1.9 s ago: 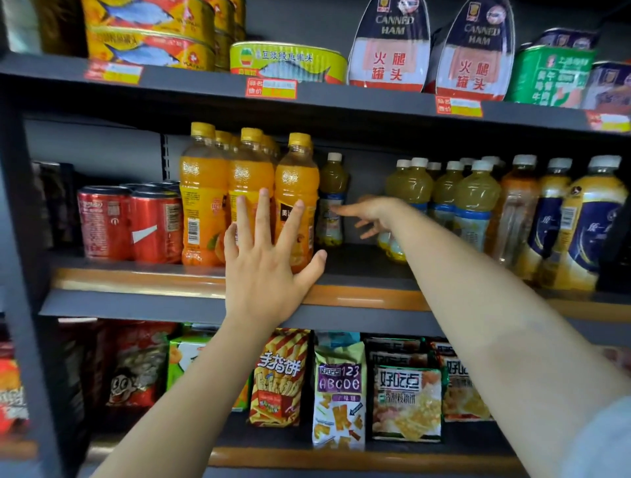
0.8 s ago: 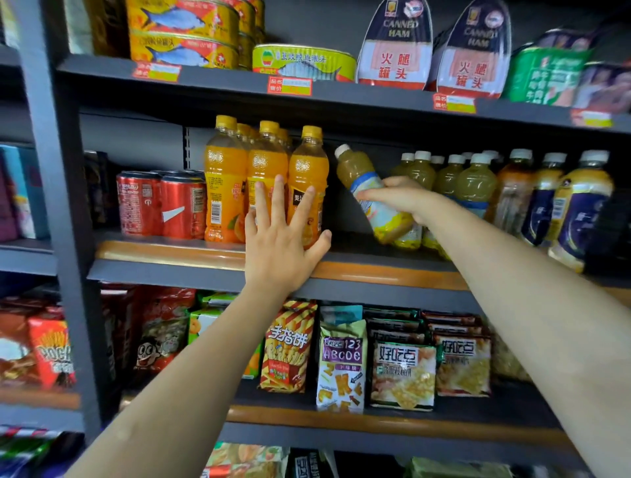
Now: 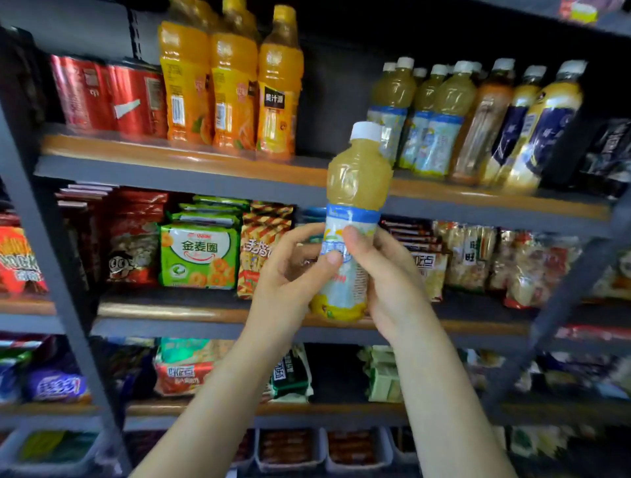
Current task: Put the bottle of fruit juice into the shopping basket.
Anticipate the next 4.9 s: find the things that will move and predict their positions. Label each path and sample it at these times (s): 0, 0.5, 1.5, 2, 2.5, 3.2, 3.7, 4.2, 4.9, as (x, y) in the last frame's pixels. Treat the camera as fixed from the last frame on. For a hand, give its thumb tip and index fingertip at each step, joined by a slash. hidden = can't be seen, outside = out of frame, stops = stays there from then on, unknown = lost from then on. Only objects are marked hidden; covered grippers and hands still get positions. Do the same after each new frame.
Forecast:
yellow-green juice bottle with white cap and blue label: (352, 223) (309, 291) (298, 307) (298, 314) (289, 313) (286, 319) (294, 332) (311, 298) (317, 296)
left hand: (338, 256)/(332, 231) (290, 304)/(307, 301) (305, 318)/(308, 315) (284, 314)/(315, 320) (293, 325)/(294, 318) (279, 319)/(287, 310) (292, 328)/(294, 309) (297, 306)/(302, 280) (323, 320)/(310, 273)
right hand: (341, 235)/(330, 229) (319, 283)/(299, 287) (298, 292)/(296, 309) (305, 292)/(285, 302) (305, 297)/(294, 302) (304, 311)/(302, 321) (303, 318)/(309, 303) (334, 304)/(317, 283) (337, 298)/(329, 274)

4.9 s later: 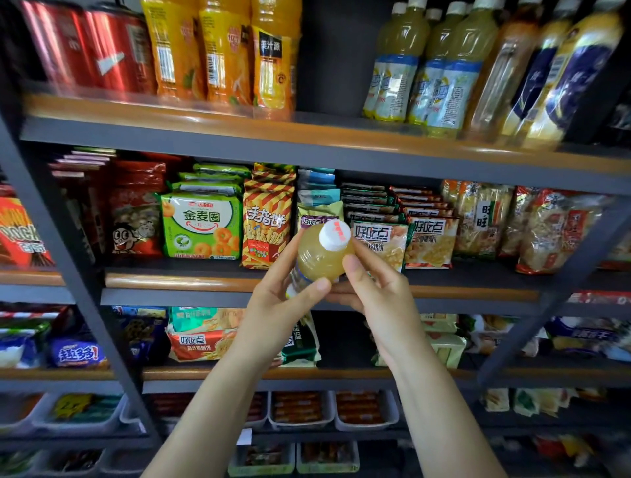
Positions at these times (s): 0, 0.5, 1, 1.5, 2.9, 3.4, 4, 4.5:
yellow-green juice bottle with white cap and blue label: (321, 258) (306, 306) (319, 298) (303, 276) (423, 86) (443, 64) (416, 71) (416, 80)
left hand: (329, 283)/(314, 235) (295, 256)/(294, 270) (326, 287)/(309, 249) (309, 274)/(315, 267) (411, 90)/(416, 65) (371, 137)/(346, 129) (365, 138)/(343, 118) (281, 125)/(248, 101)
right hand: (343, 260)/(334, 236) (299, 306)/(307, 269) (322, 277)/(307, 273) (316, 265)/(302, 258) (410, 112)/(439, 74) (425, 76)/(464, 50) (414, 84)/(424, 89) (284, 72)/(296, 78)

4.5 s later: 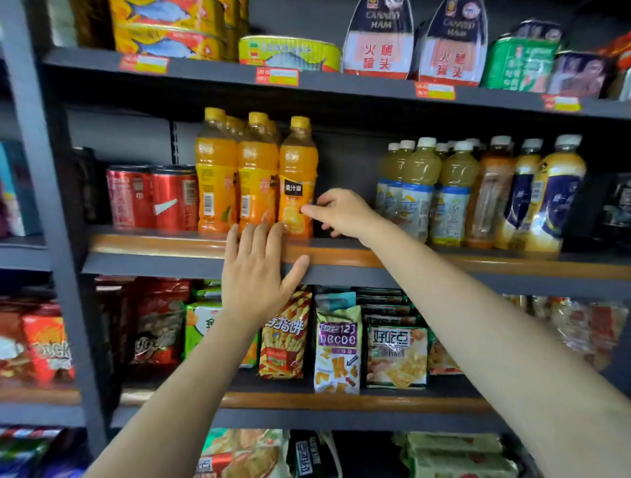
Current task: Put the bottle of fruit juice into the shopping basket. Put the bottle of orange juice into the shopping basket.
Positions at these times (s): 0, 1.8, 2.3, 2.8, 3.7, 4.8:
orange juice bottle with yellow cap: (297, 179) (350, 426) outside outside hidden hidden
left hand: (300, 250)/(272, 230) (335, 396)/(347, 402) outside outside unknown
right hand: (302, 206)/(312, 207) (378, 395)/(370, 417) outside outside unknown

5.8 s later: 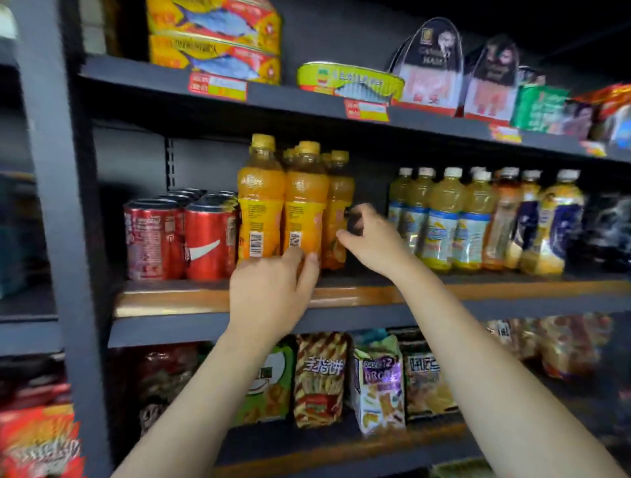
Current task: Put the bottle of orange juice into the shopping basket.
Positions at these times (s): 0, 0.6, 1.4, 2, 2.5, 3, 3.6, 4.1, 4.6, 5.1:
orange juice bottle with yellow cap: (336, 210) (348, 213) (508, 270) (495, 300) (477, 306) (493, 302) (481, 289) (477, 295) (470, 316) (484, 327)
left hand: (310, 255)/(297, 271) (351, 258)/(322, 294) (498, 294)/(459, 270) (488, 332)/(445, 322) (460, 314)/(432, 320) (477, 330)/(437, 311) (466, 333)/(428, 308) (462, 347)/(427, 318) (447, 357)/(419, 333) (449, 352)/(427, 339)
right hand: (335, 229)/(349, 211) (339, 229)/(337, 214) (525, 278)/(460, 267) (504, 331)/(477, 312) (477, 381)/(474, 308) (490, 363)/(497, 313) (483, 342)/(477, 303) (481, 348)/(470, 315) (472, 351)/(462, 345) (471, 358)/(457, 329)

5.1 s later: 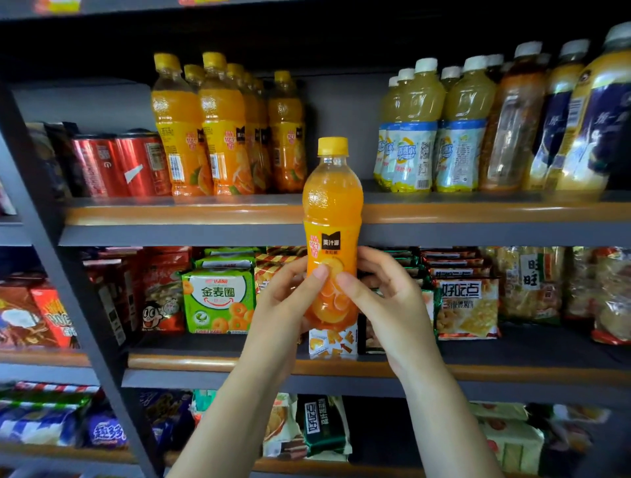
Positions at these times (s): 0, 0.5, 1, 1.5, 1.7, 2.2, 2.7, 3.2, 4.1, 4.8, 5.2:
orange juice bottle with yellow cap: (332, 234) (391, 93) (369, 129) (359, 134) (359, 133) (364, 129) stops
orange juice bottle with yellow cap: (287, 132) (287, 132) (287, 132) (287, 132) (287, 132) (287, 132) (287, 132) (292, 131) (249, 257) (224, 355) (228, 354)
left hand: (325, 267)/(327, 259) (358, 118)/(373, 104) (320, 183)/(292, 205) (318, 184)/(290, 208) (319, 191)/(291, 203) (269, 188)/(223, 141) (274, 190)/(234, 142) (273, 188)/(233, 141) (233, 293)/(227, 273) (202, 368)/(238, 369) (198, 375)/(240, 369)
right hand: (342, 273)/(349, 247) (371, 115)/(385, 105) (350, 142)/(368, 132) (356, 141)/(372, 151) (333, 151)/(341, 161) (323, 144)/(343, 147) (273, 147)/(296, 141) (270, 140)/(290, 139) (230, 239)/(257, 243) (207, 349)/(222, 346) (217, 355)/(219, 359)

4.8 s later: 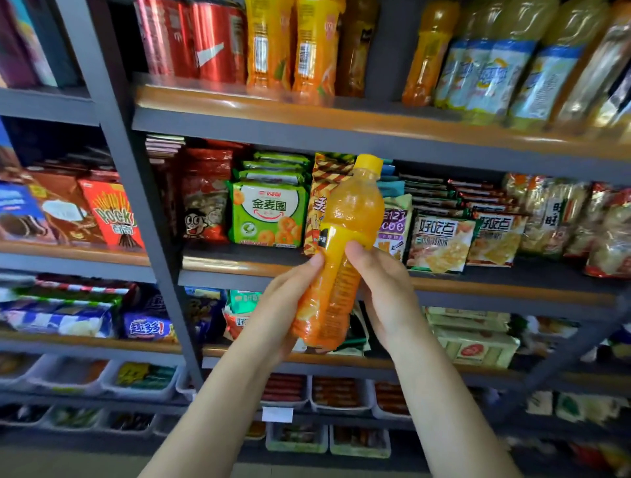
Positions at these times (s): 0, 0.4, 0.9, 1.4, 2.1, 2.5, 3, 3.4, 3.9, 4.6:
orange juice bottle with yellow cap: (340, 252) (339, 253) (336, 258) (320, 254) (309, 265) (316, 283) (327, 263) (332, 258) (319, 287) (335, 259)
left hand: (330, 260)/(343, 267) (324, 266)/(333, 270) (316, 268)/(333, 271) (304, 264)/(317, 267) (291, 262)/(317, 278) (312, 288)/(312, 263) (313, 267)/(316, 239) (327, 274)/(321, 234) (320, 254)/(295, 246) (333, 261)/(322, 237)
right hand: (336, 244)/(331, 247) (340, 251)/(326, 258) (348, 259)/(323, 255) (338, 256)/(315, 262) (319, 264)/(306, 271) (324, 279)/(308, 277) (340, 275)/(336, 241) (342, 270)/(338, 237) (321, 289)/(324, 258) (345, 262)/(338, 242)

